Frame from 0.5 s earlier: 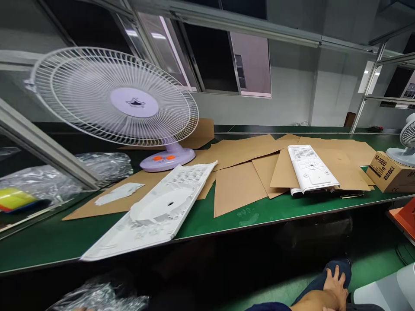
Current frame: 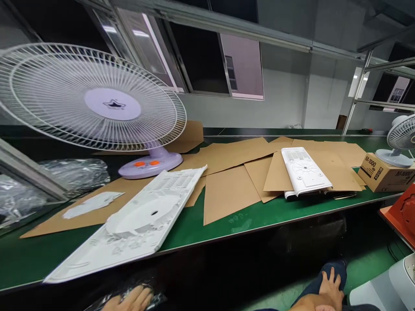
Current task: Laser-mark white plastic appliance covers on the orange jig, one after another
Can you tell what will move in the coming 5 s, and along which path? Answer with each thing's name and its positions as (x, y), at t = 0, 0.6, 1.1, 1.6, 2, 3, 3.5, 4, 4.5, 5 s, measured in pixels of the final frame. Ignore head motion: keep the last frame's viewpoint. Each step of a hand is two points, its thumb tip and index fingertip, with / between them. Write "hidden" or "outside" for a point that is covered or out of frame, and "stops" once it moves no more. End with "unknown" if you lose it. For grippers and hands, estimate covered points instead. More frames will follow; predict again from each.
right hand: (312, 283)/(311, 272) outside outside outside outside outside outside outside outside outside

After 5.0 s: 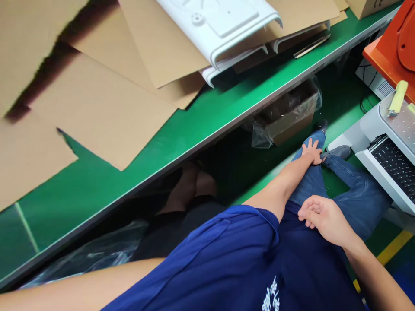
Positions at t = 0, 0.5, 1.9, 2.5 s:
right hand: (298, 210)/(301, 214) (282, 194)/(288, 211) (285, 191)/(286, 216) (293, 203)/(300, 208)

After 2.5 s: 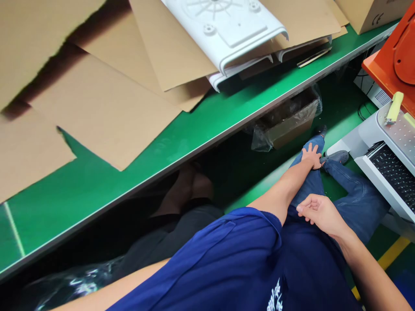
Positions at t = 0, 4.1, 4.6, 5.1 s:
left hand: (323, 165)/(321, 156) (313, 160)/(316, 154) (312, 156)/(314, 154) (394, 187)/outside

